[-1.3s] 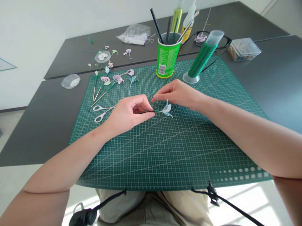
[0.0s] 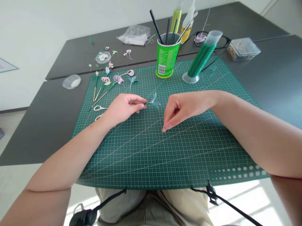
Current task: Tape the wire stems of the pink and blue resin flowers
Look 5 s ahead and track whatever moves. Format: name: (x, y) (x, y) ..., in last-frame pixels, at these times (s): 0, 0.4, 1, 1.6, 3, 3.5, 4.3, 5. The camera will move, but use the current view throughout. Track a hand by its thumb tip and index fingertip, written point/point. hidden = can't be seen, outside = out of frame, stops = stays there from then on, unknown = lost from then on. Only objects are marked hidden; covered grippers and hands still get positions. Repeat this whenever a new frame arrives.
blue flower on a black stick stem: (146, 104) (148, 105) (154, 114) (155, 116) (141, 90) (143, 91) (139, 91) (155, 115)
left hand: (145, 107)/(148, 103) (147, 108)/(149, 106) (152, 116)/(153, 117) (152, 118)/(153, 119) (143, 94)/(144, 94) (143, 96)/(143, 96) (142, 97)/(140, 95) (152, 118)/(152, 118)
right hand: (164, 133)/(164, 133) (165, 134)/(164, 136) (150, 91)/(151, 99) (150, 87)/(151, 94) (160, 84)/(158, 77) (148, 97)/(141, 95) (149, 96)/(150, 102) (148, 94)/(147, 99)

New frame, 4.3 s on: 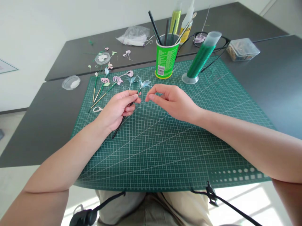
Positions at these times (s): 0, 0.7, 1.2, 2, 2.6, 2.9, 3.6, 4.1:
blue flower on a black stick stem: (138, 92) (154, 116) (155, 119) (155, 115) (154, 115) (154, 113) stops
left hand: (140, 98)/(139, 97) (151, 120)/(151, 120) (152, 121)/(152, 121) (153, 120)/(150, 119) (152, 119)/(149, 118) (152, 118)/(149, 118) (152, 115)/(151, 112) (150, 115)/(148, 116)
right hand: (148, 97)/(149, 104) (147, 96)/(146, 101) (146, 95)/(148, 101) (149, 95)/(149, 101) (150, 94)/(149, 100) (151, 90)/(148, 96) (152, 85)/(148, 90) (151, 86)/(147, 90)

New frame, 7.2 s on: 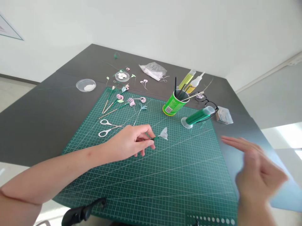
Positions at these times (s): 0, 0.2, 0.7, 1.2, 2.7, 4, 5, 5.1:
blue flower on a black stick stem: (155, 138) (157, 131) (160, 128) (158, 127) (162, 150) (162, 146) stops
left hand: (154, 142)/(151, 143) (158, 135)/(153, 134) (161, 129)/(156, 130) (160, 129)/(154, 130) (156, 150)/(158, 153) (157, 146)/(158, 148) (157, 144)/(156, 147) (157, 144)/(155, 147)

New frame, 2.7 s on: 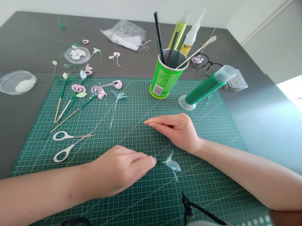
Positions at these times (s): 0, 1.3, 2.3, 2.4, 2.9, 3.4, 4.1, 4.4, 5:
blue flower on a black stick stem: (157, 162) (155, 157) (154, 155) (153, 153) (153, 155) (151, 157) (151, 149) (151, 149) (149, 147)
left hand: (147, 164)/(152, 167) (148, 160)/(150, 163) (148, 155)/(146, 160) (147, 155)/(145, 160) (147, 153)/(146, 159) (142, 149)/(144, 158) (142, 149)/(145, 156) (142, 146)/(144, 152) (144, 145)/(144, 149)
right hand: (149, 124)/(143, 124) (153, 125)/(145, 125) (155, 124)/(146, 126) (156, 123)/(147, 125) (154, 125)/(145, 126) (151, 128)/(143, 129) (153, 125)/(146, 125) stops

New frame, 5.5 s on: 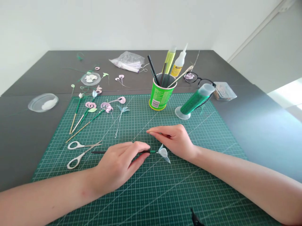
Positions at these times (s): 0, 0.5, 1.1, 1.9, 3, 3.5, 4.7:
blue flower on a black stick stem: (151, 151) (158, 157) (156, 156) (132, 149) (142, 164) (145, 171) (147, 173)
left hand: (147, 153)/(148, 150) (151, 158)/(155, 156) (150, 164)/(153, 155) (132, 155)/(131, 149) (143, 166)/(137, 169) (147, 175)/(139, 176) (149, 181)/(141, 175)
right hand: (151, 133)/(146, 133) (155, 127)/(156, 132) (150, 130)/(152, 131) (153, 135)/(142, 128) (146, 162)/(141, 160) (146, 164)/(140, 163) (140, 150)/(139, 147)

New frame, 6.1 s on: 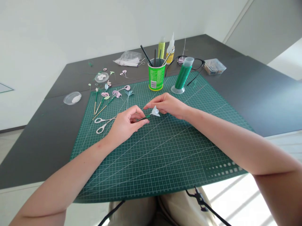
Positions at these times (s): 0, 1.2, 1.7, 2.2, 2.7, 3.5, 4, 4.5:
left hand: (154, 123)/(142, 120) (150, 124)/(143, 124) (148, 121)/(145, 122) (148, 120)/(145, 120) (147, 120)/(145, 121) (146, 119)/(145, 120) (146, 120)/(145, 121) (147, 123)/(145, 121)
right hand: (145, 107)/(145, 110) (145, 105)/(144, 110) (146, 106)/(145, 111) (146, 106)/(145, 111) (147, 108)/(146, 113) (146, 104)/(144, 108) (147, 99)/(144, 103) (147, 99)/(145, 102)

